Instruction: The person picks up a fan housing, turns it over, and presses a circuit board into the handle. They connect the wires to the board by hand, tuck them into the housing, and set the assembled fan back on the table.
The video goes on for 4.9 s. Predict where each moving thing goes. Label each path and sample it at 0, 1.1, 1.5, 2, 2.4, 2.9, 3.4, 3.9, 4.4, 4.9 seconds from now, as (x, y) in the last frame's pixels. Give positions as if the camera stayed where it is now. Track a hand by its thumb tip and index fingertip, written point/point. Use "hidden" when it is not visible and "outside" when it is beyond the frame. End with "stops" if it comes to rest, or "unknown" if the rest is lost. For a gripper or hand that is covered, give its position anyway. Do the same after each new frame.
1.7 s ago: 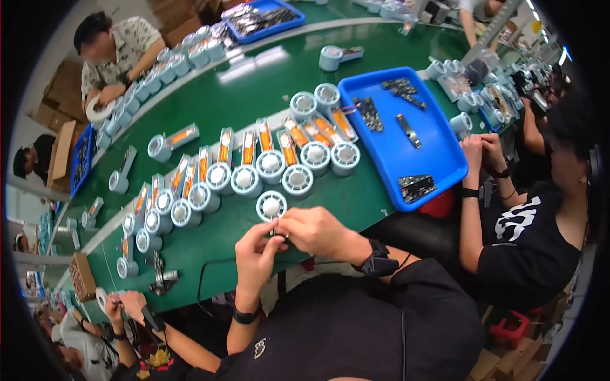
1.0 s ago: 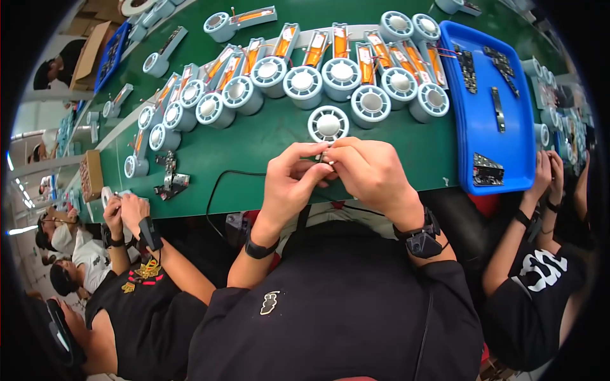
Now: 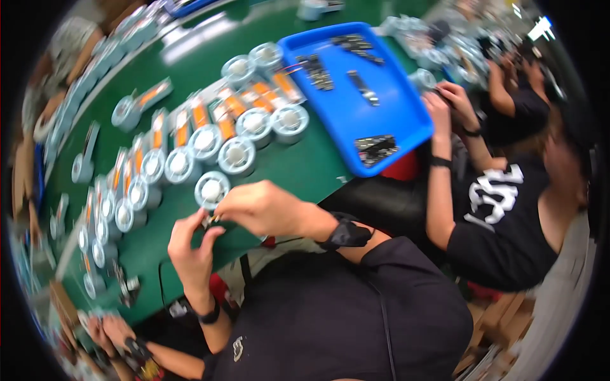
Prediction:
black circuit board: (209, 222) (209, 219) (212, 221) (212, 217) (206, 215) (209, 218) (195, 223) (201, 224) (228, 220) (221, 216)
left hand: (216, 228)/(201, 210) (216, 226)/(201, 210) (217, 226)/(204, 213) (215, 221)/(207, 208) (209, 216)/(200, 203) (211, 218)/(203, 209) (202, 218)/(190, 209) (207, 223)/(193, 212) (236, 222)/(223, 205) (235, 229)/(223, 209)
right hand: (227, 216)/(220, 212) (221, 221)/(218, 215) (222, 222)/(220, 216) (222, 220)/(219, 217) (220, 215)/(215, 212) (220, 223)/(217, 218) (223, 228)/(221, 211) (240, 218)/(233, 210) (239, 211)/(233, 207) (235, 214)/(229, 211)

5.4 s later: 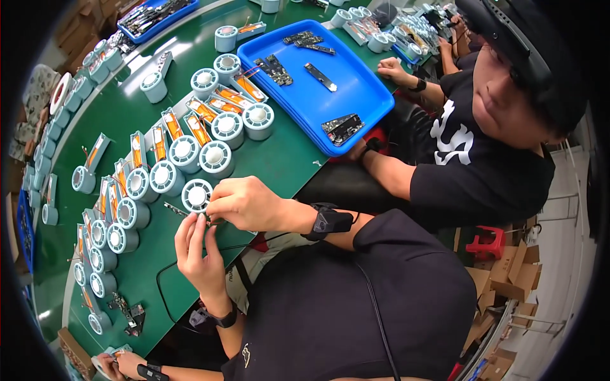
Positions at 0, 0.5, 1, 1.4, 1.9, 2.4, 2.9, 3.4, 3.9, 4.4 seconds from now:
light blue fan housing: (200, 198) (200, 198) (200, 198) (200, 198) (200, 198) (200, 198) (200, 198) (200, 198) (200, 198) (231, 211)
black circuit board: (184, 213) (189, 213) (183, 216) (184, 213) (185, 216) (187, 214) (183, 213) (186, 217) (241, 209) (246, 196)
left hand: (209, 229)/(201, 216) (211, 225)/(207, 213) (209, 226)/(204, 214) (209, 226)/(205, 215) (204, 229)/(201, 218) (216, 223)/(210, 214) (216, 220)/(209, 210) (221, 227)/(212, 212) (243, 224)/(232, 204) (238, 217)/(235, 196)
right hand: (218, 216)/(212, 212) (221, 218)/(216, 216) (220, 218)/(218, 215) (218, 218)/(216, 216) (217, 223)/(216, 221) (230, 219)/(213, 217) (229, 214)/(209, 213) (234, 217)/(218, 212) (245, 224)/(239, 217) (255, 202)/(252, 190)

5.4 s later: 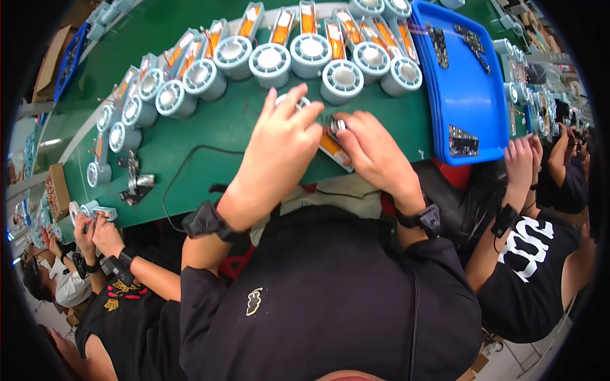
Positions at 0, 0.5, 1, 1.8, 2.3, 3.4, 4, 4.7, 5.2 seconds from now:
light blue fan housing: (322, 138) (329, 135) (339, 137) (327, 133) (339, 128) (338, 129) (353, 150) outside outside
black circuit board: (337, 127) (364, 135) (356, 124) (364, 139) (377, 140) (373, 140) (384, 165) outside outside
left hand: (308, 137)/(309, 132) (316, 148)/(318, 139) (325, 151)/(328, 141) (311, 143)/(314, 140) (318, 142)/(320, 139) (319, 145)/(317, 143) (312, 148)/(314, 146) outside (377, 28)/(356, 1)
right hand: (338, 139)/(336, 120) (346, 140)/(348, 127) (350, 143)/(350, 138) (331, 153)/(334, 138) (344, 152)/(341, 137) (352, 146)/(350, 139) (364, 128)/(355, 135) (350, 146)/(351, 151) (358, 143)/(357, 150)

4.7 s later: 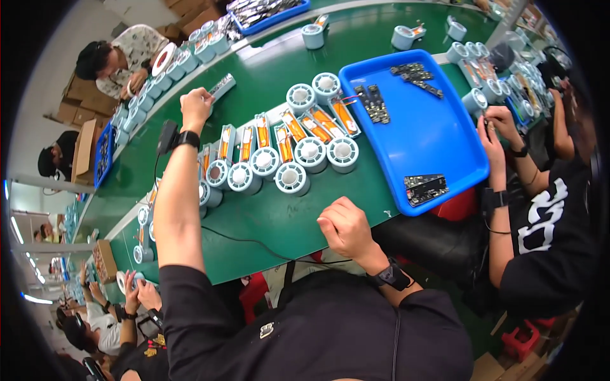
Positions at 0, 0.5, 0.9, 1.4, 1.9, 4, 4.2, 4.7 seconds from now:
black circuit board: (222, 88) (240, 79) (240, 79) (240, 79) (240, 79) hidden hidden hidden
light blue fan housing: (308, 106) (312, 97) (269, 107) (279, 245) (270, 227) (257, 229) stops
light blue fan housing: (334, 99) (334, 99) (334, 99) (337, 73) (339, 94) (320, 108) stops
left hand: (215, 95)/(209, 94) (327, 102)/(308, 81) (260, 84)/(251, 69) (281, 233)/(267, 210) (282, 218)/(252, 199) (257, 258)/(254, 247) (257, 254)/(252, 246) (260, 243)/(260, 234)
right hand: (318, 218)/(324, 221) (325, 213)/(328, 218) (363, 193)/(364, 190) (320, 62)/(335, 52) (324, 92)/(317, 70) (274, 247)/(265, 244) (273, 242)/(266, 237) (279, 236)/(275, 225)

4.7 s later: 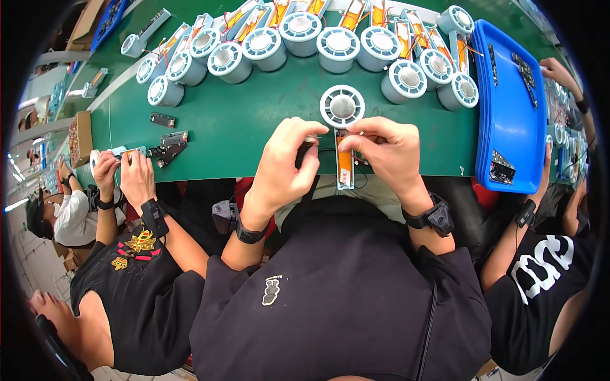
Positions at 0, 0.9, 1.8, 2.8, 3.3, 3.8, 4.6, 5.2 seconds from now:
black circuit board: (311, 140) (324, 140) (329, 146) (331, 148) (328, 146) (313, 139) (323, 142) (327, 148)
left hand: (314, 142)/(322, 130) (326, 151)/(326, 132) (336, 154)/(338, 131) (334, 161)/(338, 140) (327, 158)/(331, 137) (321, 146)/(314, 110) (326, 154)/(329, 128) (326, 156)/(328, 136)
right hand: (346, 142)/(348, 126) (339, 145)/(336, 135) (342, 141)/(348, 139) (343, 148)/(345, 144) (361, 142)/(359, 129) (347, 146)/(338, 136) (340, 143)/(335, 135) (340, 145)/(336, 137)

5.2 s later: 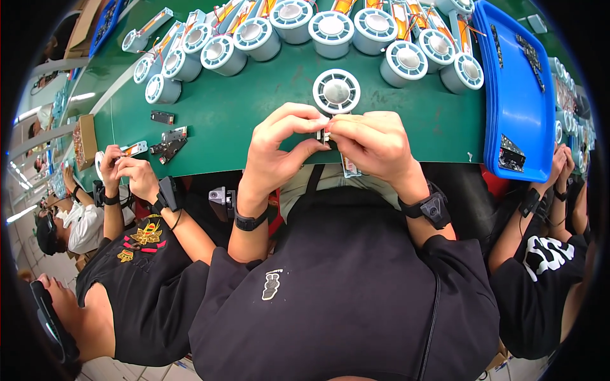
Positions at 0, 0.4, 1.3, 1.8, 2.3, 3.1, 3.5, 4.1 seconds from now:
light blue fan housing: (338, 107) (338, 107) (338, 107) (370, 106) (375, 100) stops
black circuit board: (323, 136) (326, 138) (334, 142) (347, 139) (361, 127) (347, 97) (349, 93) (328, 85)
left hand: (324, 144)/(324, 124) (331, 141)/(329, 133) (328, 148)/(333, 131) (342, 143)/(349, 127) (355, 136)/(365, 113) (352, 135)/(363, 112) (355, 134)/(365, 114) (335, 121)/(346, 113)
right hand: (337, 132)/(331, 124) (337, 145)/(332, 136) (366, 113)/(361, 111) (385, 106)/(379, 100) (379, 115)/(376, 107) (374, 121)/(371, 115) (374, 126)/(367, 119) (353, 126)/(348, 122)

